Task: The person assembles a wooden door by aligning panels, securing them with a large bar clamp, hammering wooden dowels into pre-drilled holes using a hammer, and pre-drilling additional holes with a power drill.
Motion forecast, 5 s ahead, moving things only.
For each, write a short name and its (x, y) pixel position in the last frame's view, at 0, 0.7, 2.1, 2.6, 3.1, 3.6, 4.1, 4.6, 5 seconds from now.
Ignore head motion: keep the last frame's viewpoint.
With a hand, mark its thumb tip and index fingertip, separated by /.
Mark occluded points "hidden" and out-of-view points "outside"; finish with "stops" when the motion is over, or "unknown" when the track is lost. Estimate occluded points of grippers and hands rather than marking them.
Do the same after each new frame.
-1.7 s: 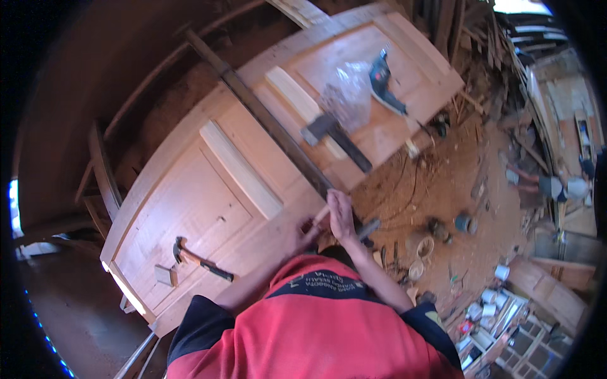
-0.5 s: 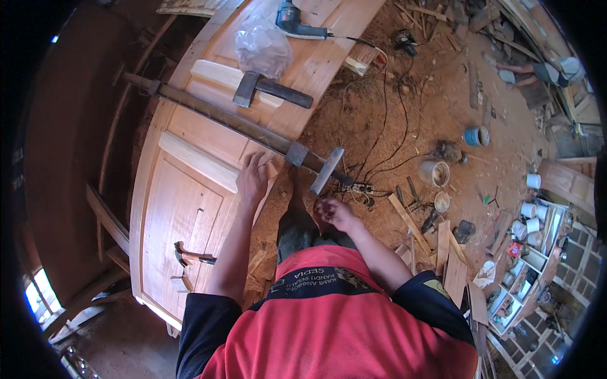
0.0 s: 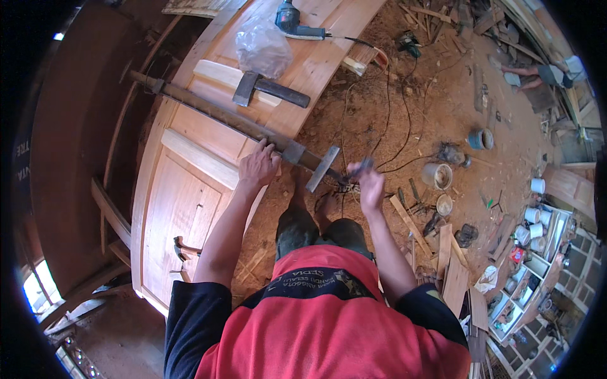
small wooden block: (278, 168) (278, 169) (281, 169) (278, 192) (278, 180) (281, 164) stops
left hand: (274, 155)/(270, 144) (277, 154)/(270, 146) (282, 154)/(273, 151) (278, 190)/(271, 182) (280, 177)/(272, 167) (286, 176)/(274, 143) (285, 170)/(272, 146) stops
right hand: (372, 172)/(354, 168) (364, 159)/(352, 158) (329, 205)/(327, 197) (284, 201)/(282, 201) (285, 182)/(281, 181) (287, 169)/(286, 165) (286, 171)/(289, 166) stops

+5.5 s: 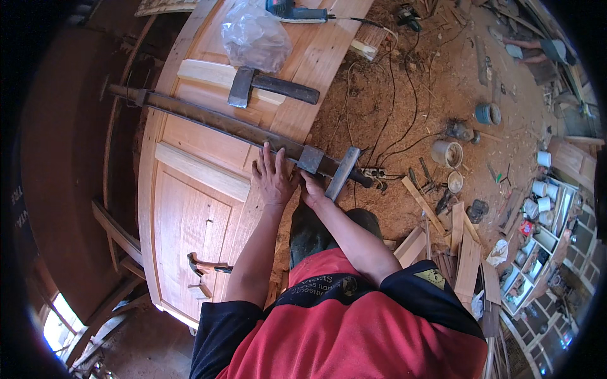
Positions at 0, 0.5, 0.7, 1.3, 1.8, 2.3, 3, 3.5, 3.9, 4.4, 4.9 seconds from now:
long metal bar clamp with crank: (237, 129) (237, 129) (240, 130) (241, 132) (241, 133) (225, 129) (228, 119) (213, 129) (212, 131) (223, 124) (229, 132)
right hand: (298, 169)/(302, 163) (344, 192)/(350, 184) (361, 179)/(367, 169) (383, 166)/(376, 157) (383, 194)/(374, 178) (359, 220)/(350, 214) (363, 160)/(359, 155) (365, 209)/(362, 205) (347, 216)/(358, 214) (390, 130)/(398, 144) (362, 156)/(367, 159)

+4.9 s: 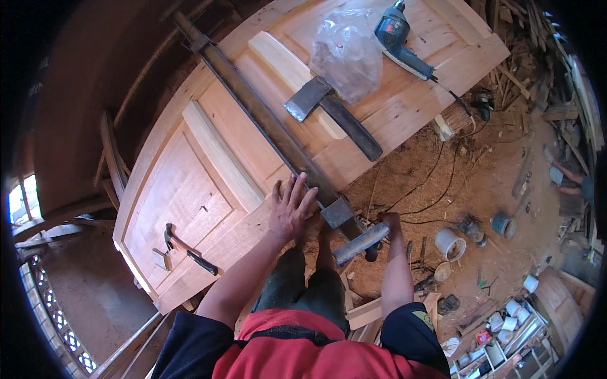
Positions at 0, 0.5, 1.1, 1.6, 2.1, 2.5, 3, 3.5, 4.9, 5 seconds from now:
long metal bar clamp with crank: (267, 125) (265, 123) (273, 122) (283, 127) (293, 119) (301, 110) (312, 104) (296, 90) stops
left hand: (315, 215)/(315, 188) (314, 214)/(312, 185) (314, 213)/(314, 187) (316, 211)/(317, 187) (318, 207)/(322, 183) (317, 212)/(320, 181) (211, 197)/(200, 184) (189, 222)/(178, 217) (183, 98)/(178, 93) (175, 134)/(166, 130)
right hand: (378, 215)/(381, 220) (387, 221)/(381, 219) (352, 264)/(333, 267) (350, 270)/(336, 282) (352, 277)/(342, 286) (362, 280)/(352, 284) (360, 273)/(356, 280) (329, 245)/(339, 245) (245, 94)/(247, 64) (245, 94)/(247, 66)

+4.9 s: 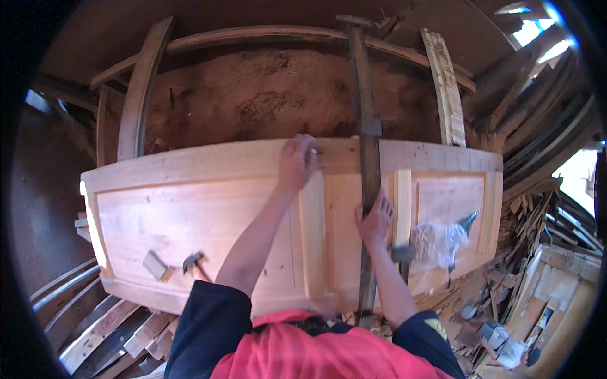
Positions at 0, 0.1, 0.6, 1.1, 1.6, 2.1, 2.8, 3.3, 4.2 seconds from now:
left hand: (311, 153)/(309, 142) (273, 178)/(267, 164) (235, 295)/(222, 283) (304, 298)/(309, 279) (300, 306)/(306, 285) (294, 301)/(301, 285) (288, 310)/(278, 303) (272, 299)/(278, 308) (285, 308)/(289, 319)
right hand: (362, 207)/(384, 188) (362, 208)/(383, 191) (308, 302)/(321, 286) (303, 316)/(318, 303) (296, 338)/(300, 331) (302, 356)/(304, 351) (370, 346)/(379, 336) (387, 346)/(398, 338) (387, 342)/(396, 335)

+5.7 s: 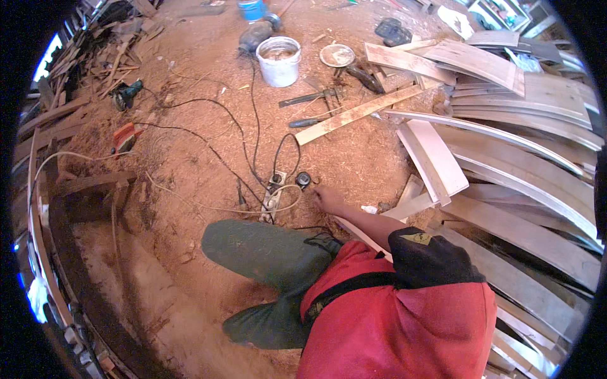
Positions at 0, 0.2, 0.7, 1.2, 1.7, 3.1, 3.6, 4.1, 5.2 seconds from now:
blue corded power drill: (32, 251) (32, 251) (32, 251) (32, 251) (32, 251) (32, 251) (32, 251) (47, 218) hidden
right hand: (314, 197)/(312, 193) (324, 183)/(324, 182) (301, 165)/(302, 162) (294, 206)/(300, 197) (330, 206)/(329, 198) (67, 316)/(58, 300) (47, 296)/(43, 285) (50, 218)/(44, 211) unknown

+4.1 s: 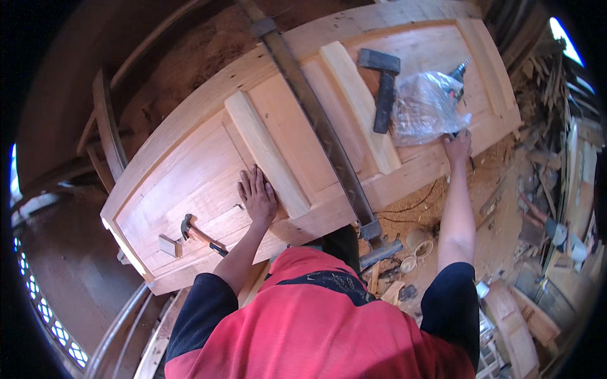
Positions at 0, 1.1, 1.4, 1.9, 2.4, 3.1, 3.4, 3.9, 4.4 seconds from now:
blue corded power drill: (455, 99) (487, 236) (456, 264) (440, 235) (439, 207) (438, 206) (435, 204) (429, 198) (419, 195)
left hand: (267, 184)/(256, 168) (390, 188)/(396, 168) (453, 260)/(473, 234) (461, 220)/(450, 215) (458, 184)/(451, 190) (457, 185)/(449, 188) (453, 186)/(445, 184) (442, 178)/(437, 179) (428, 176)/(425, 177)
right hand: (447, 139)/(459, 125) (456, 257)/(470, 244) (436, 279)/(438, 279) (430, 258)/(430, 261) (437, 238)/(434, 242) (436, 236)/(435, 242) (435, 234)/(435, 242) (431, 231)/(433, 237) (421, 218)/(423, 230)

